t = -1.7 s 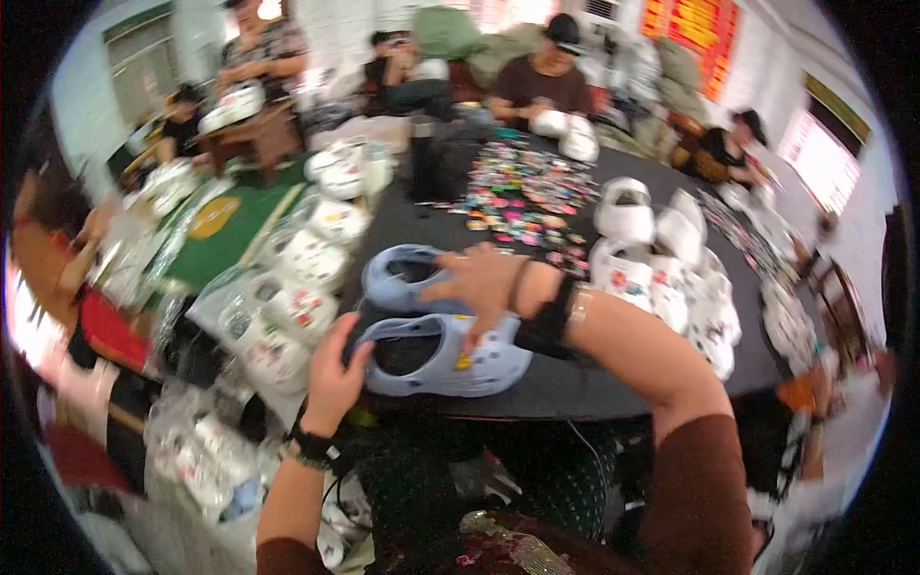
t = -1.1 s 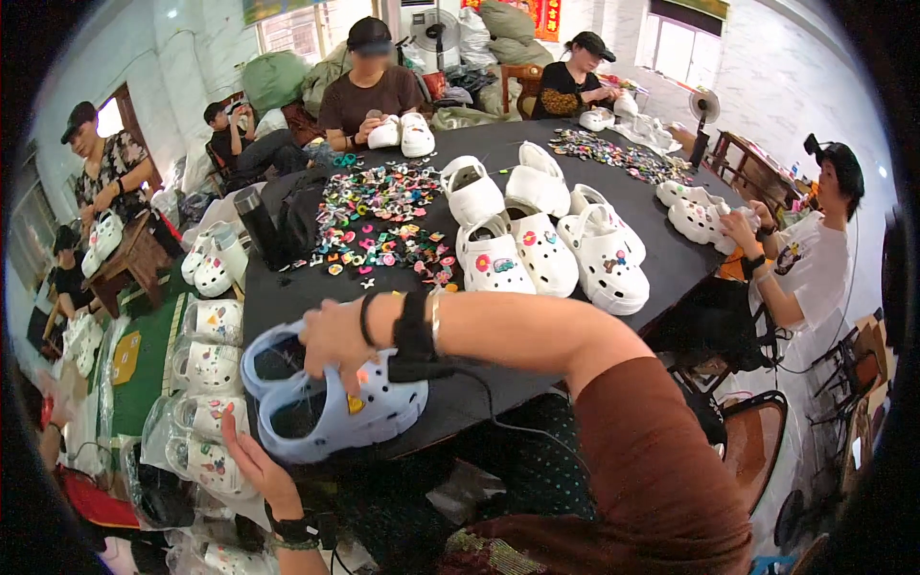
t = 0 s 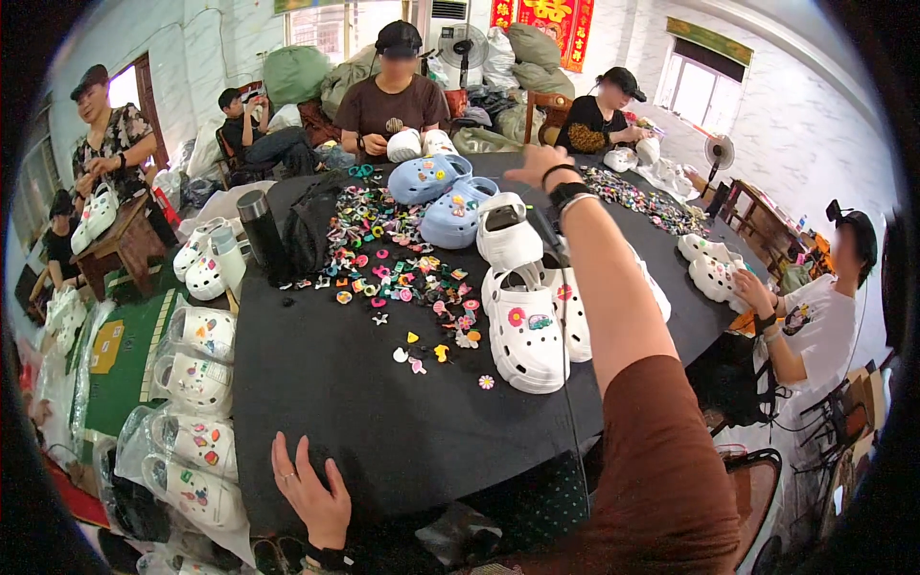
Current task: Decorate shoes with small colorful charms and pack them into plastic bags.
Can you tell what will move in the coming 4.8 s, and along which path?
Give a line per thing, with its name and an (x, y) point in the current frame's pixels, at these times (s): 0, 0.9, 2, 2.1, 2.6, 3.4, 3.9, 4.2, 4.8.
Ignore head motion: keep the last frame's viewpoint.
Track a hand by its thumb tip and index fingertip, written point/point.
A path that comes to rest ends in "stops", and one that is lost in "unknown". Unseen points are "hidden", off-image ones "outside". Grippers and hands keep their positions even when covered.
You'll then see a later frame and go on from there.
white clog with pink letter charm: (586, 237) (586, 237) (431, 419) (397, 461) (377, 437) (375, 473) (382, 443) (368, 443) (359, 448)
white clog with green charms: (507, 233) (507, 233) (303, 363) (289, 427) (297, 409) (279, 421) stops
left hand: (326, 464)/(302, 443) (332, 454)/(313, 437) (265, 486)/(270, 436) (244, 500)/(239, 453) (342, 525)/(268, 486) (342, 531)/(323, 501) (396, 439)/(356, 456) (350, 438)/(325, 446) (351, 449)/(320, 462)
right hand: (509, 178)/(530, 161) (538, 213)/(532, 173) (369, 336)/(371, 318) (340, 410)/(333, 396) (284, 474)/(281, 453) (488, 369)/(490, 370) (496, 368)/(499, 371) (488, 374)/(490, 376) (443, 341)/(442, 329)

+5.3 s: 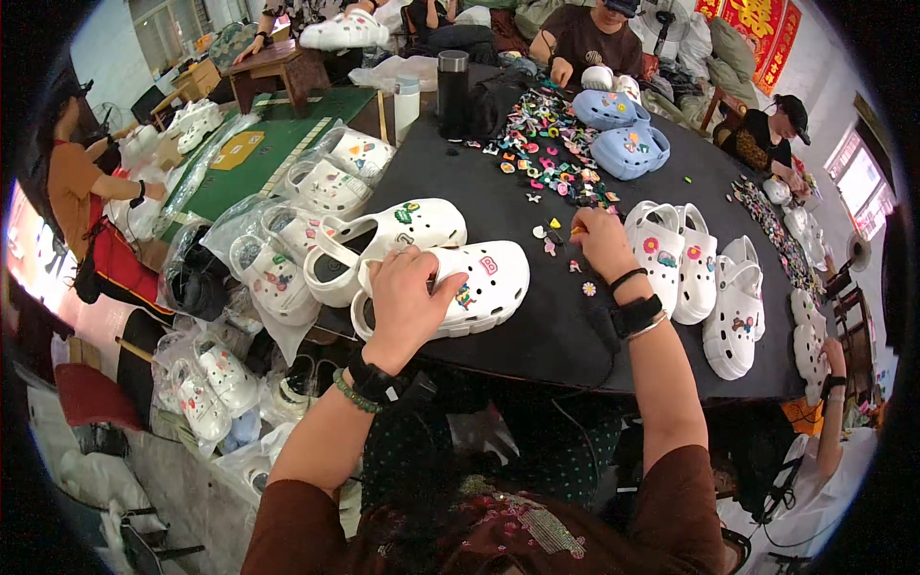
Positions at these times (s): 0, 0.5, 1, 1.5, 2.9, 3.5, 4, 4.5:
white clog with pink letter charm: (463, 289) (464, 294) (468, 293) (451, 306) (458, 304) (457, 299) (453, 289) (459, 294)
white clog with green charms: (392, 240) (392, 240) (392, 240) (392, 240) (392, 240) (392, 240) (407, 226) (401, 231)
small yellow-orange charm: (578, 230) (494, 282) hidden hidden (470, 300) (468, 281) (476, 275) (476, 275)
left hand: (461, 283)/(432, 286) (460, 286)/(431, 298) (467, 293)/(444, 290) (478, 291)/(460, 283) (462, 318)/(440, 323) (456, 292)/(434, 303) (411, 226)/(373, 216) (407, 236)/(404, 206)
right hand: (574, 236)/(580, 229) (504, 283)/(499, 275) (504, 301)/(499, 290) (512, 269)/(506, 260) (481, 283)/(473, 249) (474, 282)/(460, 255) (485, 314)/(478, 256) (573, 244)/(587, 228)

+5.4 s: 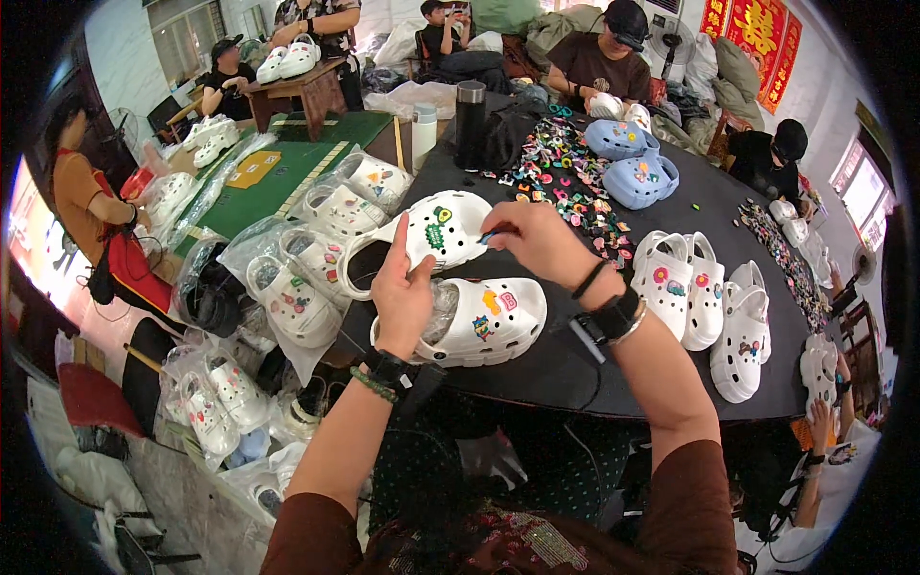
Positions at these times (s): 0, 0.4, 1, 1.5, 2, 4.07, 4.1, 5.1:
white clog with pink letter charm: (477, 319) (477, 319) (477, 319) (477, 319) (477, 319) (471, 333) (471, 330) (248, 134)
white clog with green charms: (424, 239) (424, 240) (421, 253) (419, 255) (432, 258) (424, 262) (422, 264) (221, 124)
small blue charm: (486, 237) (465, 245) (462, 259) (455, 261) (468, 271) (463, 250) (458, 252) hidden
left hand: (432, 260)/(404, 214) (434, 264)/(411, 218) (437, 274)/(409, 224) (432, 284)/(405, 233) (432, 282)/(413, 230) (400, 303)/(404, 289) (401, 304)/(405, 291) (223, 144)/(208, 141)
right hand: (496, 239)/(490, 229) (472, 247)/(470, 243) (467, 262)/(459, 194) (460, 264)/(463, 201) (476, 273)/(478, 216) (560, 333)/(561, 320) (560, 334)/(561, 321) (552, 344)/(552, 329)

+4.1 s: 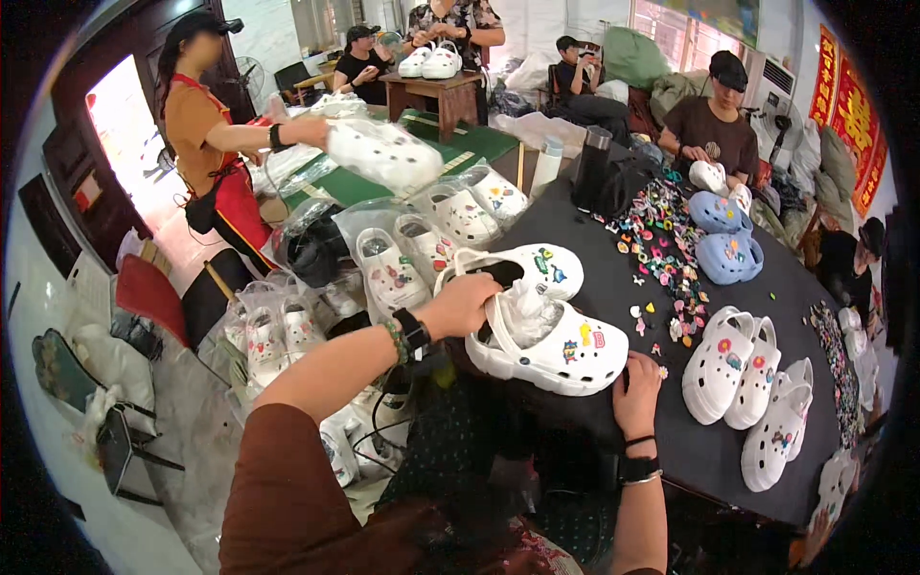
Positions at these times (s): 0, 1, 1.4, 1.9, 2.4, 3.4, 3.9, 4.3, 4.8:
white clog with pink letter charm: (551, 345) (396, 117) (416, 156) (416, 156) (416, 156) (416, 156) hidden hidden hidden
white clog with green charms: (523, 276) (371, 100) (372, 169) (372, 169) (372, 169) (372, 169) hidden hidden hidden
bagged white clogs with pastel charms: (382, 155) (382, 155) (382, 155) (410, 158) (599, 245) (559, 338) (605, 350) (596, 347) (561, 338)
left hand: (495, 306)/(502, 295) (363, 119)/(348, 112) (376, 175)/(344, 156) (381, 147)/(371, 146) (438, 119)/(430, 121) (447, 273)/(448, 229) (426, 270)/(435, 265) (473, 293)/(498, 258) (505, 308)/(540, 284)
right hand: (622, 376)/(627, 363) (613, 383)/(617, 368) (627, 385)/(631, 371) (624, 381)/(628, 370) (618, 376)/(621, 365) (598, 406)/(632, 363) (585, 386)/(627, 352) (601, 375)/(621, 361) (609, 374)/(624, 364)

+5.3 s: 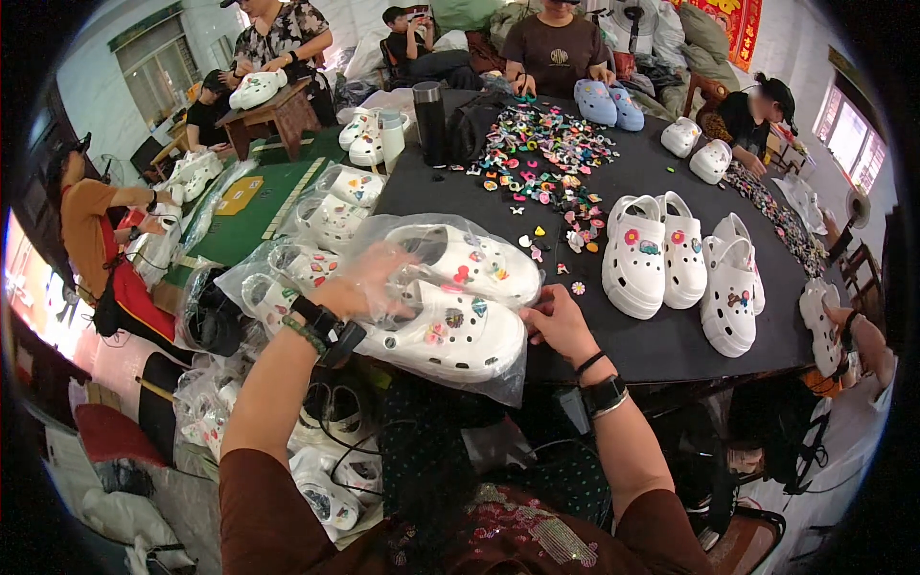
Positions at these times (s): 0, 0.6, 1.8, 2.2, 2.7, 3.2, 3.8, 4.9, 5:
bagged white clogs with pastel charms: (448, 302) (451, 303) (388, 289) (352, 349) (625, 401) (796, 196) (761, 211) (794, 202) (801, 201)
bagged white clogs with colorful charms: (283, 285) (283, 285) (315, 286) (210, 246) (695, 247) (767, 113) (811, 214) stops
left hand: (411, 306)/(416, 264) (432, 306)/(422, 287) (259, 252)/(256, 258) (279, 214)/(279, 204) (365, 198)/(343, 98) (358, 251)/(363, 241) (363, 295)/(365, 294) (348, 330)/(353, 327) (348, 335)/(352, 332)
right hand: (521, 311)/(537, 300) (521, 290)/(532, 256) (456, 316)/(445, 303) (409, 256)/(421, 146) (602, 166)/(606, 177) (804, 135)/(801, 124) (755, 220)/(754, 214) (743, 248)/(741, 237) (734, 247)/(731, 240)

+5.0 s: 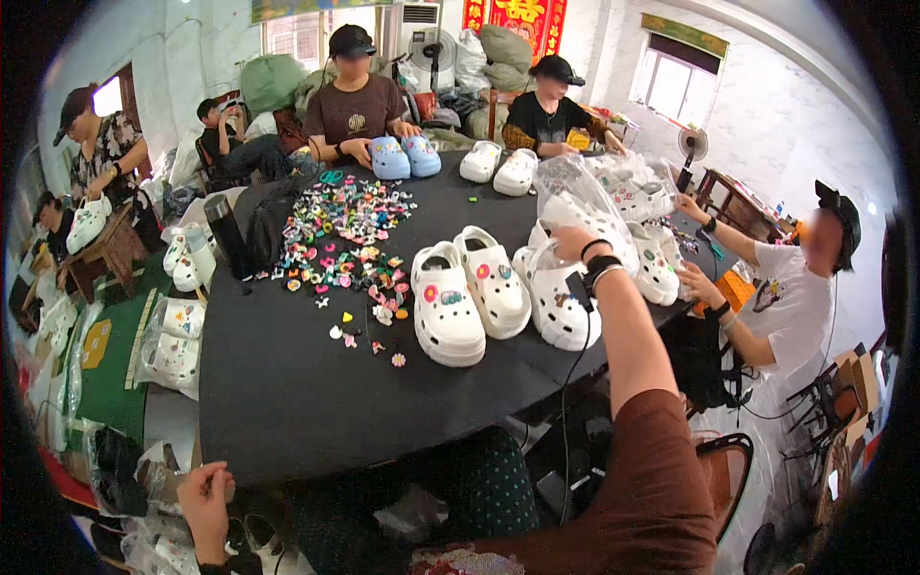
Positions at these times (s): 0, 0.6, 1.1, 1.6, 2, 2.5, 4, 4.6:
bagged white clogs with pastel charms: (582, 204) (582, 204) (582, 204) (582, 204) (582, 204) (582, 204) (528, 205) (573, 195)
pair of white clogs with brown and pink charms: (558, 292) (555, 290) (582, 263) (434, 249) (276, 363) (277, 371) stops
left hand: (217, 473)/(220, 468) (226, 476)/(229, 472) (219, 483)/(221, 475) (228, 486)/(231, 482) (217, 499)/(222, 494) (251, 486)/(245, 469) (318, 448)/(267, 406) (316, 451)/(265, 410)
right hand: (557, 247)/(553, 241) (556, 239)/(558, 236) (590, 207)/(594, 205) (454, 165)/(456, 154) (268, 300)/(272, 290) (275, 332)/(273, 297) (546, 204)/(550, 202) (607, 189)/(608, 182)

